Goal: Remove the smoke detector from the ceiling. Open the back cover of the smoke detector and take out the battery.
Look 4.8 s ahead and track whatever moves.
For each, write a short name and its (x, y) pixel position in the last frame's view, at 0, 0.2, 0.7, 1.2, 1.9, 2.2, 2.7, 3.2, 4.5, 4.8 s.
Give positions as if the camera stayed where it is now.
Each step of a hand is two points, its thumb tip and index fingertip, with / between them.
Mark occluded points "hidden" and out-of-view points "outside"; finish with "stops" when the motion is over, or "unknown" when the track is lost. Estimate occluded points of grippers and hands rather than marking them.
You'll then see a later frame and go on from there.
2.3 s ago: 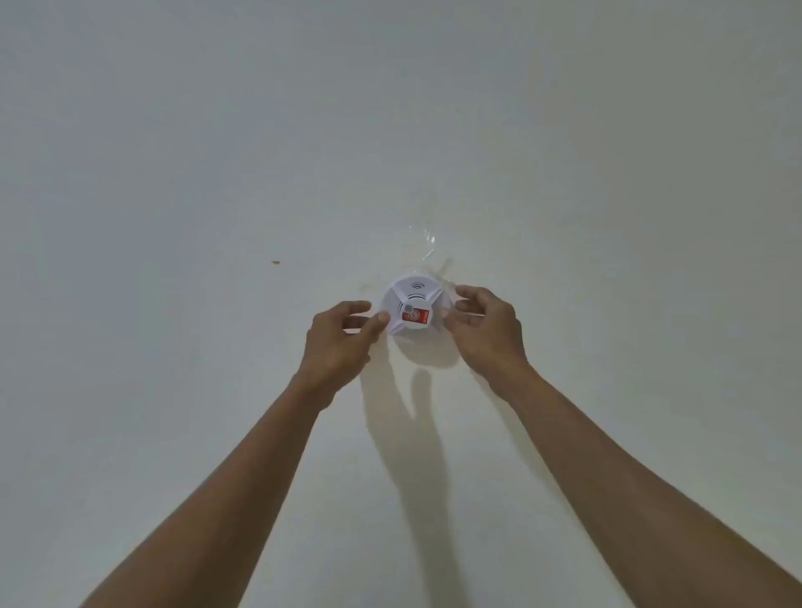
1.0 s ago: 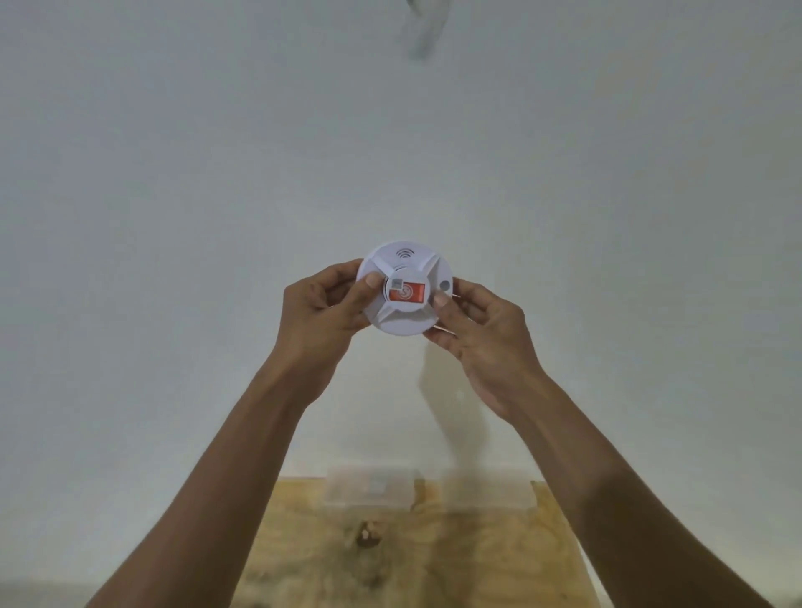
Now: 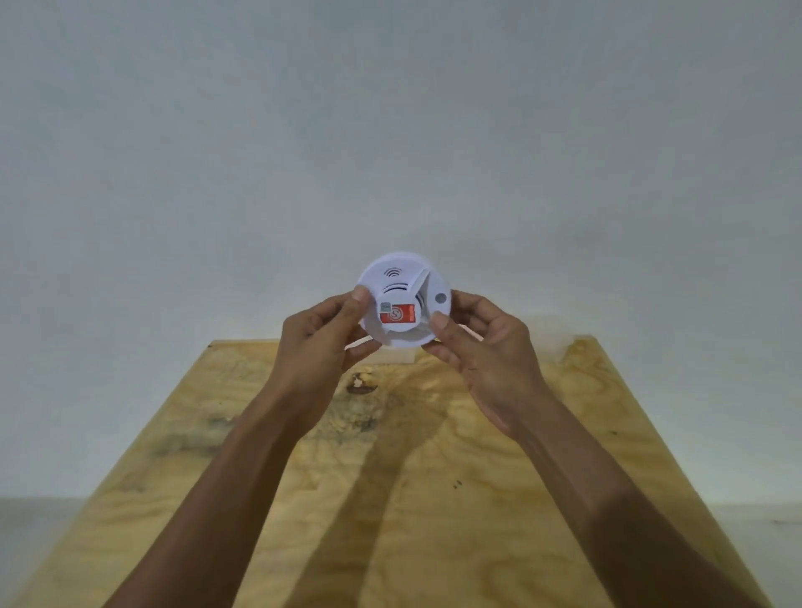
white round smoke detector: (403, 300) (393, 330) (376, 406) (388, 458) stops
white back cover plate: hidden hidden (372, 394) (386, 452) (392, 453) (392, 451) (391, 452) (392, 452) (465, 439) (463, 433)
left hand: (364, 292)/(385, 300) (394, 294)/(401, 330) (374, 475)/(349, 348) (383, 509)/(380, 430) (396, 523)/(377, 411) (407, 506)/(389, 423) (406, 508)/(386, 425) (407, 507)/(392, 430) (411, 497)/(383, 413) (414, 496)/(393, 424)
right hand: (433, 318)/(435, 299) (427, 349)/(433, 316) (401, 499)/(427, 356) (404, 528)/(412, 434) (394, 470)/(411, 405) (386, 469)/(388, 413) (393, 473)/(385, 420) (394, 484)/(396, 441) (449, 432)/(457, 412) (403, 460)/(405, 446)

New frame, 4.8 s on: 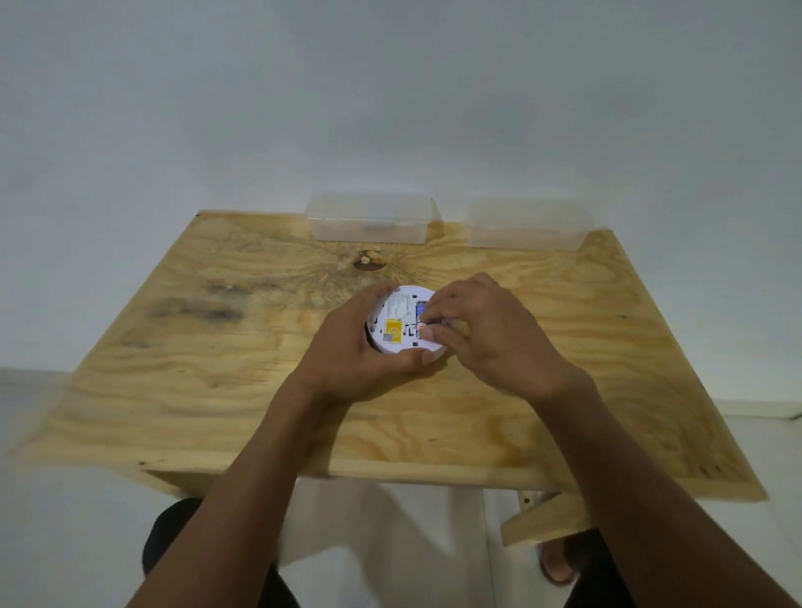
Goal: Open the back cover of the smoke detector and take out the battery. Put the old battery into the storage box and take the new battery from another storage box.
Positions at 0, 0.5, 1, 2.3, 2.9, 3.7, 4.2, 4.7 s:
white round smoke detector: (409, 321) (406, 321) (406, 323) (410, 323) (407, 323) (401, 328) (413, 340) (413, 340)
blue AA battery: (421, 311) (419, 307) (419, 308) (459, 296) (458, 299) hidden hidden hidden
left hand: (432, 354)/(409, 291) (432, 356)/(403, 291) (432, 360)/(413, 293) (432, 353)/(396, 285) (433, 354)/(406, 293) (429, 337)/(399, 268) (506, 236)/(513, 189) (491, 234)/(491, 195)
right hand: (419, 325)/(420, 314) (440, 343)/(428, 331) (427, 332)/(418, 325) (426, 296)/(434, 305) (435, 288)/(426, 282) (528, 235)/(514, 269) (576, 211)/(560, 242) (569, 216)/(554, 235)

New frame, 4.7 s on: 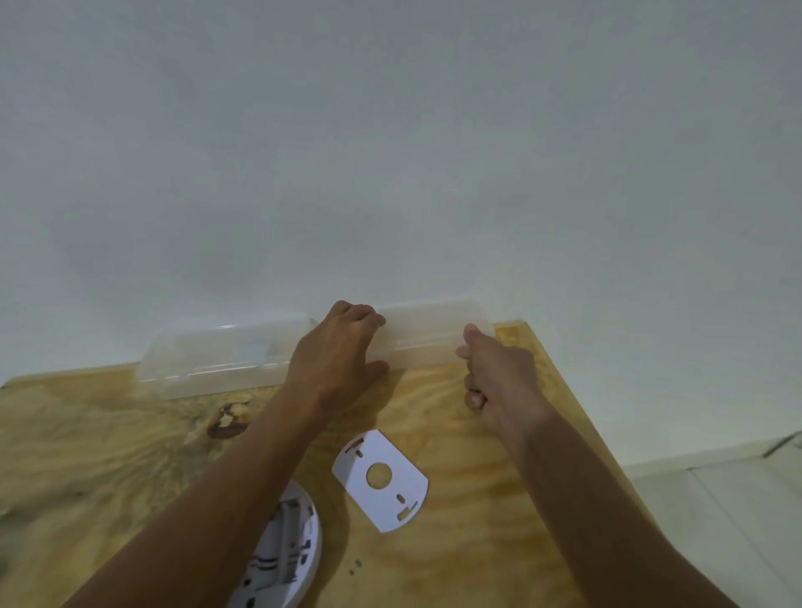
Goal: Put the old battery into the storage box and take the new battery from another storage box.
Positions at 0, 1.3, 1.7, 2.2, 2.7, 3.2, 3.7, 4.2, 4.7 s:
blue AA battery: hidden hidden (415, 305) (406, 339) (419, 336) stops
left hand: (387, 359)/(381, 310) (390, 369)/(390, 267) (389, 380)/(370, 266) (396, 373)/(375, 258) (396, 373)/(375, 262) (379, 378)/(381, 340) (378, 353)/(379, 346) (380, 358)/(380, 316) (180, 406)/(169, 345)
right hand: (469, 328)/(457, 353) (399, 312)/(391, 302) (411, 325)/(394, 310) (423, 330)/(421, 317) (452, 272)/(444, 244) (446, 334)/(449, 318) (462, 334)/(474, 346) (433, 347)/(434, 323) (262, 360)/(270, 395)

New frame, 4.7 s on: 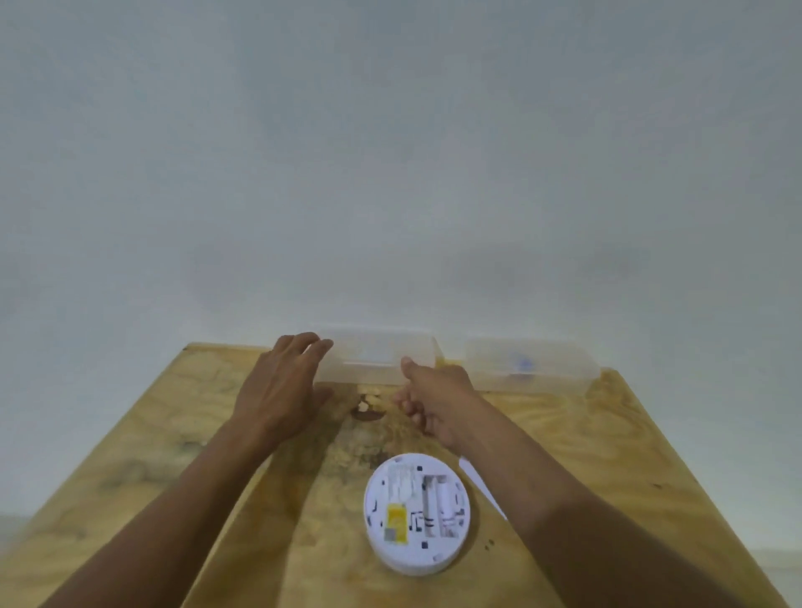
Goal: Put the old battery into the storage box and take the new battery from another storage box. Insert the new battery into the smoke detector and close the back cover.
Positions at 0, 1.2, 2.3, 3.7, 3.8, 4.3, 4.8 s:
white AA battery: hidden hidden hidden hidden hidden (488, 410) (513, 442)
white AA battery: hidden hidden hidden hidden hidden (497, 415) (529, 465)
left hand: (332, 387)/(328, 337) (329, 366)/(326, 322) (334, 368)/(312, 286) (344, 363)/(330, 362) (341, 367)/(329, 360) (345, 359)/(336, 338) (384, 417)/(355, 385)
right hand: (405, 361)/(402, 392) (337, 348)/(329, 367) (326, 340)/(359, 377) (398, 361)/(403, 350) (399, 361)/(404, 353) (471, 394)/(465, 397) (514, 432)/(497, 436)

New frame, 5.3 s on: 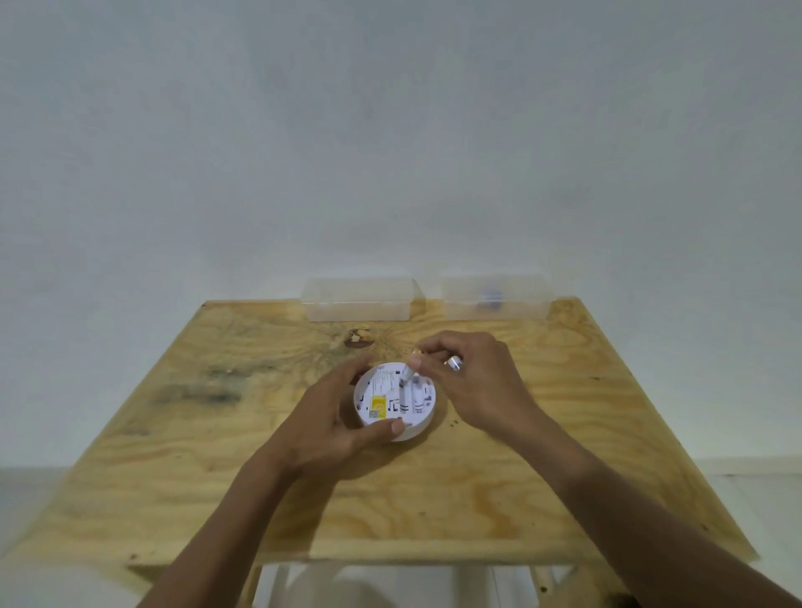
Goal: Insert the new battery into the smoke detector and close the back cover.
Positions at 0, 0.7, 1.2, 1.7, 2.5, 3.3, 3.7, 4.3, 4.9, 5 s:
white back cover plate: (449, 371) (449, 371) (449, 371) (449, 371) (449, 371) (449, 371) (452, 371) (462, 376) (434, 354) (419, 371)
white AA battery: (409, 371) (403, 387) (402, 385) (404, 396) stops
white AA battery: (454, 364) hidden hidden hidden (412, 390) (412, 395) stops
left hand: (402, 427)/(374, 355) (397, 428)/(383, 363) (401, 427)/(385, 368) (397, 425)/(381, 361) (405, 424)/(383, 364) (407, 426)/(387, 365) (402, 424)/(383, 363) (403, 425)/(382, 361) (403, 427)/(384, 363) (403, 425)/(390, 366)
right hand: (412, 357)/(413, 350) (398, 403)/(398, 394) (388, 390)/(401, 402) (459, 366)/(471, 393) (401, 367)/(409, 359) (413, 384)/(417, 393) (448, 360)/(445, 351) (448, 380)/(477, 365) (433, 357)/(441, 334) (417, 372)/(422, 350)

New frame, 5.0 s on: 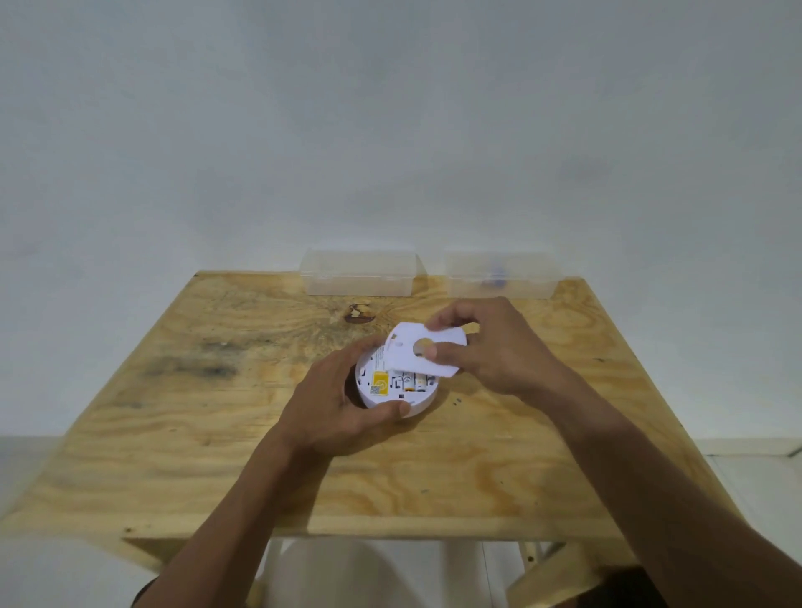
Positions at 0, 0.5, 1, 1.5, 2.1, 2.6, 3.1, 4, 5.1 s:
white back cover plate: (425, 349) (409, 359) (390, 366) stops
right hand: (422, 349)/(428, 327) (413, 380)/(411, 335) (402, 381)/(390, 350) (399, 387)/(386, 354) (404, 383)/(394, 340) (402, 387)/(397, 341) (402, 384)/(381, 352) (400, 382)/(378, 364) (405, 381)/(398, 343)

